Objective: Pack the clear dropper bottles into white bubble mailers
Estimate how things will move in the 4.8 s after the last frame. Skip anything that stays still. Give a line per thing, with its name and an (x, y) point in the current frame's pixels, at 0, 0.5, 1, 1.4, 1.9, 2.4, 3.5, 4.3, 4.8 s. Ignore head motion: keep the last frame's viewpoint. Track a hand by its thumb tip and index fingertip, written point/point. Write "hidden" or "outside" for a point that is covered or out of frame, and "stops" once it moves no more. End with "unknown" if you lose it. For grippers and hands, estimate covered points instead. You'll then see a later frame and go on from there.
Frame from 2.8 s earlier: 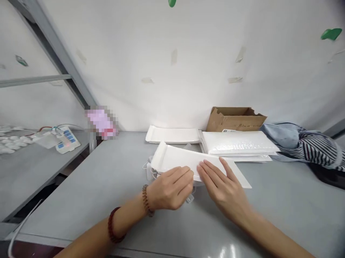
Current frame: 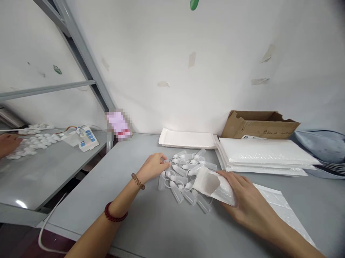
clear dropper bottle: (166, 166) (170, 153) (201, 186) hidden hidden hidden hidden hidden hidden
clear dropper bottle: (162, 181) (162, 181) (162, 181) (162, 181) (165, 173) (204, 185) hidden hidden hidden
clear dropper bottle: (177, 193) (177, 193) (177, 193) (177, 193) (177, 193) (177, 193) (177, 193) (169, 197) (201, 192)
left hand: (172, 163)/(168, 162) (171, 145)/(172, 152) (207, 198)/(205, 189) (165, 165)/(160, 164) (169, 163)/(168, 163) (203, 193)/(208, 201) (203, 200)/(201, 217) (162, 195)/(167, 192) (200, 194)/(204, 198)
right hand: (225, 193)/(215, 175) (223, 196)/(213, 175) (220, 199)/(210, 177) (221, 198)/(212, 176) (219, 196)/(211, 175) (219, 199)/(211, 177) (220, 212)/(206, 184) (223, 201)/(211, 179) (218, 205)/(207, 182)

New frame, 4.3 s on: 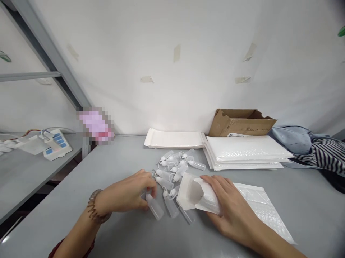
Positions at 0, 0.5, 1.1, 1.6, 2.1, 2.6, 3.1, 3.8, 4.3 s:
clear dropper bottle: (155, 206) (189, 198) hidden hidden hidden hidden hidden hidden hidden
left hand: (147, 205)/(153, 200) (188, 199)/(193, 203) (193, 209)/(192, 225) (191, 202)/(198, 213) (195, 207)/(201, 224) (182, 182)/(184, 173) (196, 197)/(187, 216) (194, 206)/(185, 213) (195, 201)/(197, 216)
right hand: (212, 204)/(200, 181) (207, 208)/(195, 185) (209, 212)/(196, 187) (210, 208)/(198, 183) (210, 213)/(197, 184) (214, 207)/(203, 179) (214, 213)/(204, 183) (212, 223)/(196, 185) (214, 223)/(195, 207)

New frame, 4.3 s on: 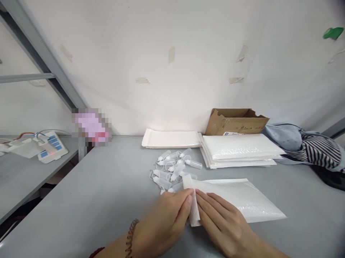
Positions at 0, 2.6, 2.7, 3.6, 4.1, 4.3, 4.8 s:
white bubble mailer: (232, 201) (244, 205) (246, 206) (240, 142) (238, 143) (247, 143) (248, 144)
left hand: (191, 199)/(193, 213) (199, 213)/(206, 207) (200, 213)/(209, 213) (220, 141)/(217, 150) (221, 141)/(215, 149) (218, 140)/(216, 151) (168, 146)/(165, 143)

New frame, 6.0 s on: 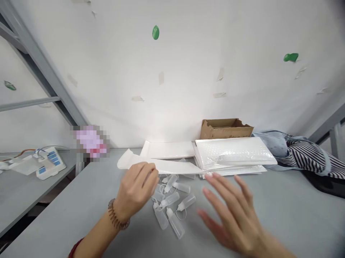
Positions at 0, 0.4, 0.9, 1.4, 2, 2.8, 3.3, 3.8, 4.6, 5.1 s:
white bubble mailer: (162, 165) (190, 202) (204, 195) (215, 219) (225, 201) (228, 210) (228, 216) (226, 216) (226, 211) (225, 209)
clear dropper bottle: (175, 223) (175, 223) (175, 223) (175, 223) (175, 223) (180, 210) (183, 210) hidden hidden hidden
clear dropper bottle: (161, 216) (161, 216) (161, 216) (161, 216) (161, 216) hidden hidden hidden (160, 217) (159, 223)
left hand: (154, 173)/(158, 176) (181, 235)/(187, 232) (167, 191)/(174, 187) unknown
right hand: (203, 204)/(202, 190) (204, 222)/(188, 200) (211, 206)/(195, 194) (195, 235)/(184, 190) (212, 201)/(198, 182) (206, 211)/(193, 191) (205, 222)/(189, 198) (204, 225)/(186, 199) (205, 217)/(189, 192) (206, 212)/(190, 189)

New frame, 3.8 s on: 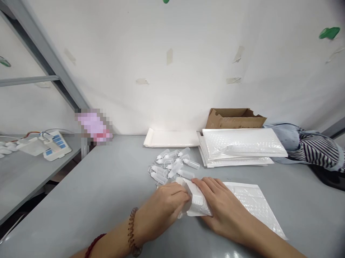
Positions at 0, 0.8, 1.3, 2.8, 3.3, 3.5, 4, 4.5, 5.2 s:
white bubble mailer: (232, 203) (232, 198) (232, 197) (231, 204) (232, 199) (233, 194) (234, 195) (230, 204) (235, 209)
clear dropper bottle: (173, 186) (173, 186) (173, 186) (173, 186) (173, 186) (174, 196) (170, 184) (184, 197) hidden
left hand: (185, 198)/(189, 208) (162, 190)/(170, 195) (154, 197)/(159, 199) (185, 207)/(187, 221) (178, 189)/(180, 195) (174, 194)/(167, 197) (167, 192)/(161, 193) (178, 196)/(184, 203) (189, 211)/(191, 224)
right hand: (208, 210)/(190, 185) (209, 202)/(194, 179) (210, 198)/(195, 176) (209, 213)/(190, 187) (209, 201)/(195, 179) (211, 194)/(199, 173) (210, 193)/(198, 174) (207, 208)/(189, 185) (206, 218)/(189, 194)

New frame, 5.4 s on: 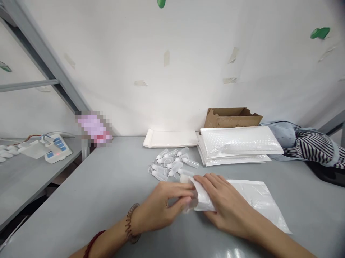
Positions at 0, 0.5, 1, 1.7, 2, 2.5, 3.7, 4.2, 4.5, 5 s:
white bubble mailer: (235, 201) (236, 189) (238, 191) (235, 197) (235, 197) (231, 196) (223, 198) (222, 191) (224, 195) (225, 196)
clear dropper bottle: hidden (187, 192) (179, 191) (189, 193) (193, 193) (186, 189) (187, 202) (187, 191) hidden hidden
left hand: (189, 199)/(195, 206) (182, 197)/(182, 198) (169, 188)/(167, 199) (182, 190)/(171, 205) (185, 190)/(173, 204) (172, 187)/(164, 202) (169, 196)/(168, 209) (178, 195)/(163, 210) (184, 208)/(178, 218) (181, 187)/(174, 186)
right hand: (209, 204)/(193, 183) (216, 191)/(202, 168) (216, 190)/(200, 170) (208, 199)/(192, 178) (208, 201)/(193, 180) (212, 201)/(196, 177) (220, 212)/(205, 182) (204, 208)/(188, 183) (200, 213)/(184, 190) (200, 208)/(188, 185)

